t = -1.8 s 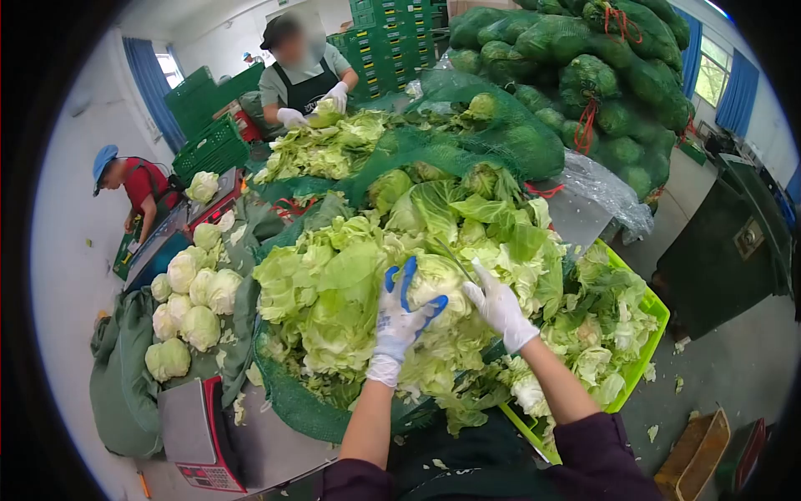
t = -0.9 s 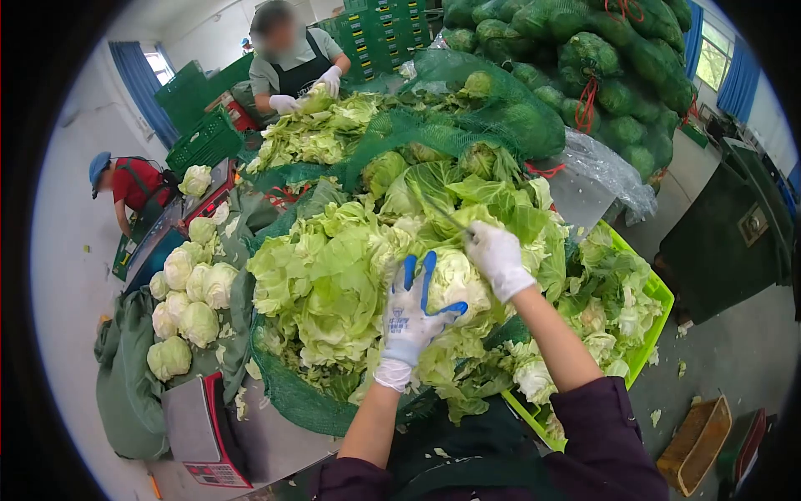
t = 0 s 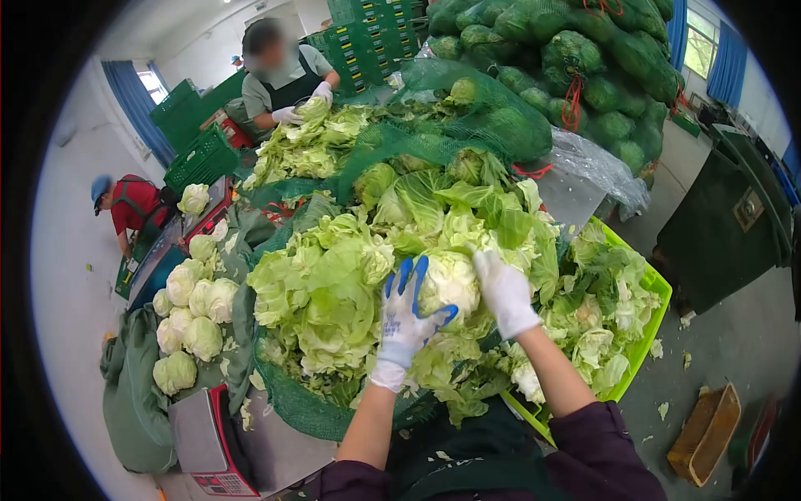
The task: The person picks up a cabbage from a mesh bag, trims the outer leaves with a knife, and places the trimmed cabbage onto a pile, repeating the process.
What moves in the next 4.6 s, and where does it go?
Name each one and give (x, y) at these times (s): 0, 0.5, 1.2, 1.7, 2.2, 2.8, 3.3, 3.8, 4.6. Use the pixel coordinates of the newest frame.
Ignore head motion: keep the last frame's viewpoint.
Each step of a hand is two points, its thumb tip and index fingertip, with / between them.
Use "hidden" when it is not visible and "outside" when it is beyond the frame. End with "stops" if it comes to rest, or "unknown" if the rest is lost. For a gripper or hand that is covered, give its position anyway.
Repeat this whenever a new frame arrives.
pale green cabbage: (447, 287) (437, 286) (439, 279) (439, 299) (436, 282) (456, 290) (426, 301) (440, 287) (434, 302)
curved steel knife: (476, 248) (484, 244) (454, 271) (476, 231) (464, 238) (492, 245) (489, 233) (457, 278) (481, 238)
left hand: (452, 312)/(421, 262) (436, 317)/(418, 267) (447, 298)/(413, 258) (439, 331)/(405, 294) (427, 307)/(403, 270) (465, 312)/(434, 266) (431, 326)/(399, 292) (460, 305)/(429, 263) (437, 319)/(414, 271)
right hand: (475, 260)/(492, 249) (472, 257)/(493, 243) (463, 281)/(478, 256) (474, 236)/(486, 245) (452, 266)/(460, 262) (483, 252)/(498, 249) (474, 246)/(494, 233) (466, 293)/(489, 264) (472, 253)/(485, 249)

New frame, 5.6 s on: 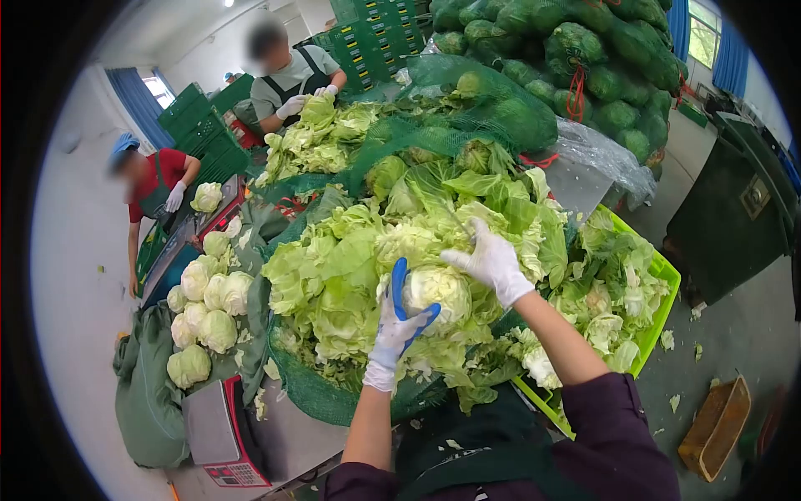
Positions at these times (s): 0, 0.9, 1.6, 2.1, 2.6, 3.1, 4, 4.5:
pale green cabbage: (436, 298) (423, 326) (385, 304) (389, 288) (408, 274) (435, 270) (455, 272) hidden
curved steel knife: (466, 230) (434, 235) (450, 246) (409, 284) (423, 275) (501, 243) (473, 268) (479, 265)
left hand: (438, 310)/(408, 266) (426, 354)/(384, 320) (366, 320)/(365, 289) (373, 325)/(361, 286) (398, 305)/(378, 265) (444, 313)/(416, 244) (475, 308)/(447, 252) unknown
right hand: (444, 258)/(470, 240) (433, 249)/(449, 241) (449, 266)/(455, 265) (403, 303)/(412, 252) (428, 275)/(436, 258) (491, 255)/(508, 214) (475, 277)/(480, 248) (481, 266)/(485, 241)

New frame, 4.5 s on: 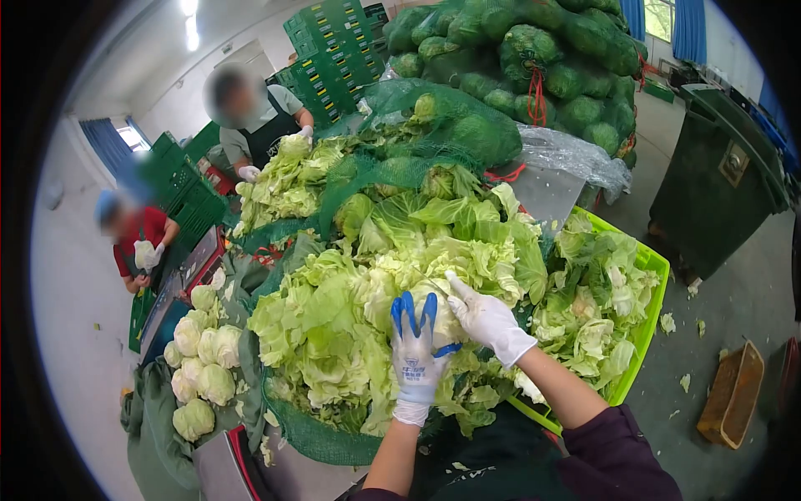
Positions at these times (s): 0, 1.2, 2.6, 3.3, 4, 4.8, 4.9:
pale green cabbage: hidden (426, 316) (352, 338) (409, 334) (405, 330) (349, 344) (355, 345)
curved steel knife: (451, 298) (441, 283) (393, 298) (420, 302) (411, 278) (418, 284) (398, 325)
right hand: (452, 300)/(455, 273) (445, 289)/(441, 271) (381, 345)/(391, 291) (414, 325)/(429, 308) (409, 305)/(423, 301) (405, 319)/(413, 310) (394, 341)/(402, 332)

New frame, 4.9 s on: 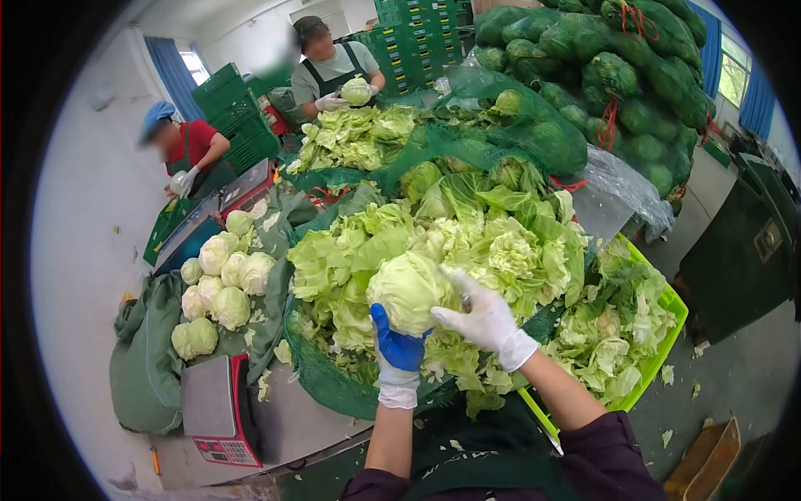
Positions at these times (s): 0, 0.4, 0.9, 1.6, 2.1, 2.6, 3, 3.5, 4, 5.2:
pale green cabbage: (409, 293) (402, 295) (451, 275) (476, 269) (462, 290) (453, 293) (449, 296) (451, 292) (419, 315) (406, 311)
curved steel knife: (458, 283) (491, 265) (496, 247) (491, 267) (521, 226) (499, 258) (462, 289) (492, 245) (438, 271) (433, 311)
left hand: (370, 308)/(391, 283) (357, 311)/(393, 280) (457, 305)/(422, 248) (491, 269)/(461, 236) (467, 305)/(439, 269) (453, 314)/(433, 277) (461, 323)/(426, 279) (463, 313)/(430, 273) (399, 315)/(390, 298) (378, 328)/(372, 302)
right hand: (451, 296)/(459, 291) (467, 287)/(493, 240) (481, 267)/(485, 275) (524, 279)/(531, 262) (518, 249)/(528, 235) (500, 269)/(508, 278) (473, 302)/(486, 278) (489, 251)/(496, 264) (443, 277)/(452, 283) (470, 300)/(464, 262)

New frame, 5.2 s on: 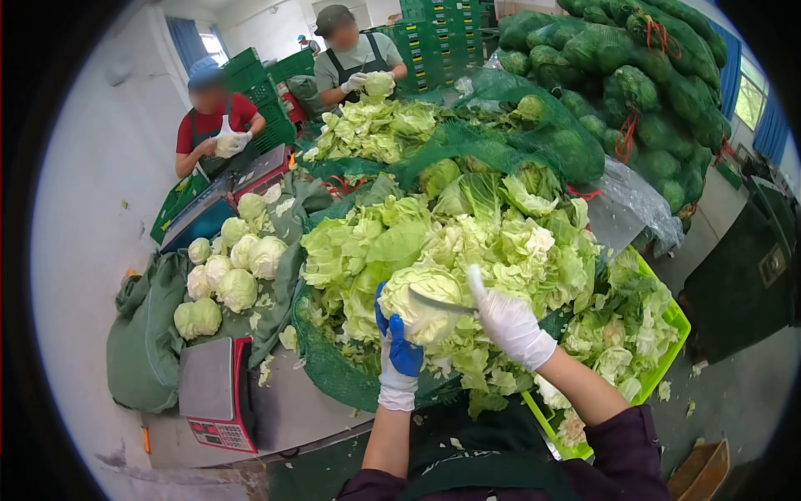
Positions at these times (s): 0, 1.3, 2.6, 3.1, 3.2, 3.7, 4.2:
pale green cabbage: (421, 304) (419, 324) (417, 328) (399, 328) (396, 329) (407, 329) (399, 325)
curved steel knife: (448, 306) (443, 299) (464, 295) (483, 290) (474, 275) (473, 267) (441, 316)
left hand: (392, 319)/(387, 293) (404, 331)/(389, 297) (386, 340)/(383, 302) (360, 341)/(362, 305) (351, 341)/(362, 306) (361, 341)/(386, 309) (358, 334)/(387, 305)
right hand: (485, 298)/(484, 260) (437, 334)/(450, 304) (456, 294)/(463, 295) (478, 308)/(486, 278) (479, 301)/(489, 275) (466, 297)/(464, 290) (434, 320)/(439, 302)

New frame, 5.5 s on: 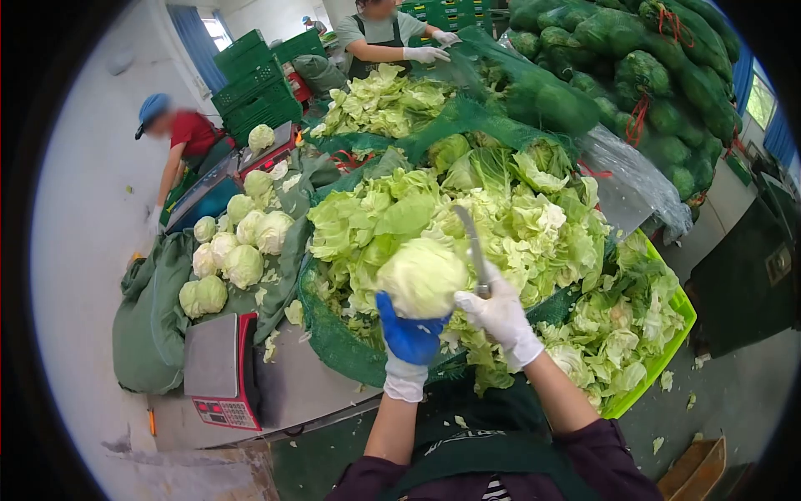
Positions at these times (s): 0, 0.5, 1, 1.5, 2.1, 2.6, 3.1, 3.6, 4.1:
pale green cabbage: (423, 279) (456, 290) (439, 288) (403, 278) (400, 274) (383, 273) (397, 282) (395, 287) (370, 283)
curved steel knife: (477, 257) (522, 248) (466, 333) (426, 272) (498, 229) (481, 271) (481, 268) (502, 261) (480, 260)
left hand: (378, 296)/(406, 271) (413, 289)/(434, 272) (401, 292)/(430, 277) (363, 293)/(393, 270) (365, 293)/(409, 262) (386, 303)/(351, 267) (412, 306)/(367, 268) (411, 304)/(368, 271) (348, 293)/(338, 268)
right hand: (458, 293)/(473, 256) (482, 278)/(489, 277) (456, 340)/(466, 342) (429, 291)/(455, 223) (463, 260)/(480, 237) (468, 286)/(475, 253) (496, 275)/(475, 245) (493, 270)/(491, 261) (478, 261)/(481, 247)

